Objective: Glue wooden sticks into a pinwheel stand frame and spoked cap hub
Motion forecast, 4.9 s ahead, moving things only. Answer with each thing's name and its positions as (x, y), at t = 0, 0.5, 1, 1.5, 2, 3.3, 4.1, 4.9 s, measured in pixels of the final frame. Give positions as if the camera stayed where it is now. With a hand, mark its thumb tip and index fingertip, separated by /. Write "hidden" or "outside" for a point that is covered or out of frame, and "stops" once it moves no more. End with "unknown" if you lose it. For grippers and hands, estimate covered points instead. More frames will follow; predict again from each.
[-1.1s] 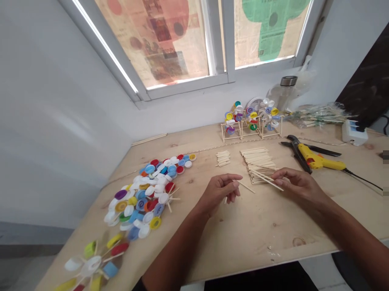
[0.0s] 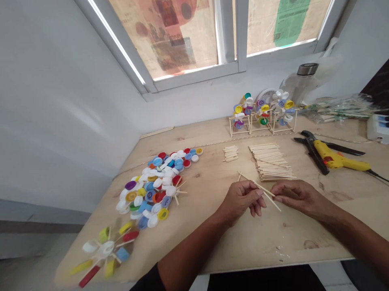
long wooden stick: (267, 196) (228, 174) (199, 161) (232, 179) (236, 184) (251, 192) (248, 193) (246, 193)
left hand: (267, 191)/(262, 198) (229, 170)/(225, 175) (199, 158)/(199, 158) (236, 181)/(239, 181) (236, 185)/(239, 186) (253, 194)/(252, 194) (224, 190)/(231, 192) (224, 194)/(230, 196)
right hand: (275, 199)/(273, 201) (284, 177)/(281, 175) (287, 174)/(286, 173) (288, 172)/(287, 173) (284, 175)/(284, 176) (283, 176)/(283, 176) (284, 176)/(284, 176) (248, 193)/(249, 195)

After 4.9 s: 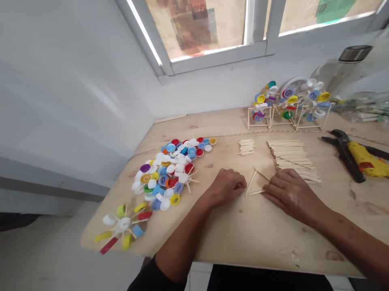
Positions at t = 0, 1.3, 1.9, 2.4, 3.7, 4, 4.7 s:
left hand: (237, 188)/(244, 192) (241, 191)/(246, 193) (242, 193)/(247, 194) (244, 196)/(248, 194) (244, 195)/(249, 193) (251, 193)/(249, 191) (252, 194)/(248, 195)
right hand: (265, 192)/(266, 193) (266, 188)/(268, 192) (266, 189)/(268, 192) (266, 189)/(268, 192) (268, 190)/(269, 194) (268, 189)/(269, 194) (284, 175)/(284, 178)

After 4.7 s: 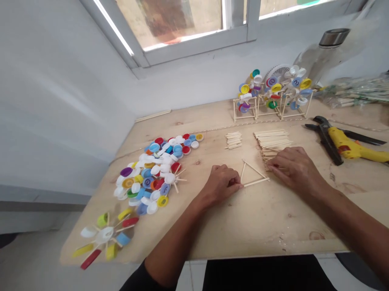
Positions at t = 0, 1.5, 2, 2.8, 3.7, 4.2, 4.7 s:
long wooden stick: (255, 182) (254, 183) (255, 183) (253, 184) (260, 182) (258, 174) (255, 172)
left hand: (241, 187)/(237, 188) (241, 187)/(237, 188) (241, 187)/(237, 189) (239, 180)/(240, 183) (253, 186)/(252, 188) (249, 178)/(249, 181) (247, 176)/(248, 178)
right hand: (271, 165)/(271, 168) (271, 177)/(272, 180) (265, 178)/(267, 183) (265, 178)/(270, 184) (266, 179)/(270, 185) (271, 174)/(267, 174) (275, 167)/(271, 169)

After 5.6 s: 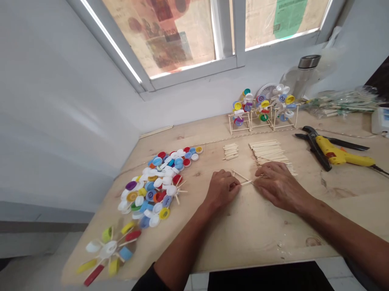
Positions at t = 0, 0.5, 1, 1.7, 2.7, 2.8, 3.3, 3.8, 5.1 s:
long wooden stick: (247, 183) (241, 182) (233, 176) (239, 179) (242, 182) stops
left hand: (237, 186)/(238, 190) (234, 176)/(235, 180) (235, 176)/(237, 178) (237, 182)/(239, 183) (235, 184)/(238, 186) stops
right hand: (260, 186)/(256, 188) (258, 184)/(255, 188) (258, 185)/(256, 188) (258, 185)/(256, 188) (259, 185)/(255, 187) (258, 185)/(255, 187) (259, 184)/(257, 187) (261, 181)/(259, 182) (340, 156)/(335, 147)

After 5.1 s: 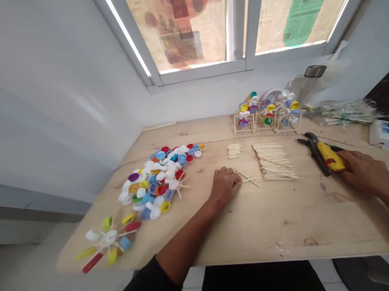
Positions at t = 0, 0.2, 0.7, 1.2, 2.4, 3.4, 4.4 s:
yellow hot glue gun: (331, 158) (342, 152) (323, 154) (288, 179) (287, 183) stops
right hand: (338, 163)/(334, 154) (341, 162)/(343, 154) (307, 164)/(306, 161) (284, 189)/(288, 187) (286, 197)/(279, 186) stops

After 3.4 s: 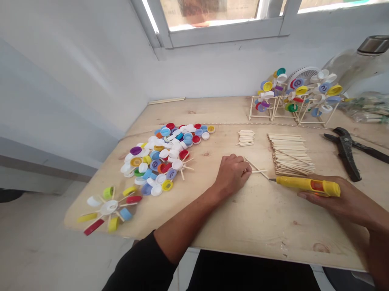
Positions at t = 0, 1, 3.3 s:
yellow hot glue gun: (309, 186) (309, 186) (290, 194)
right hand: (302, 199)/(293, 183) (301, 198)/(294, 184) (278, 201)/(287, 200)

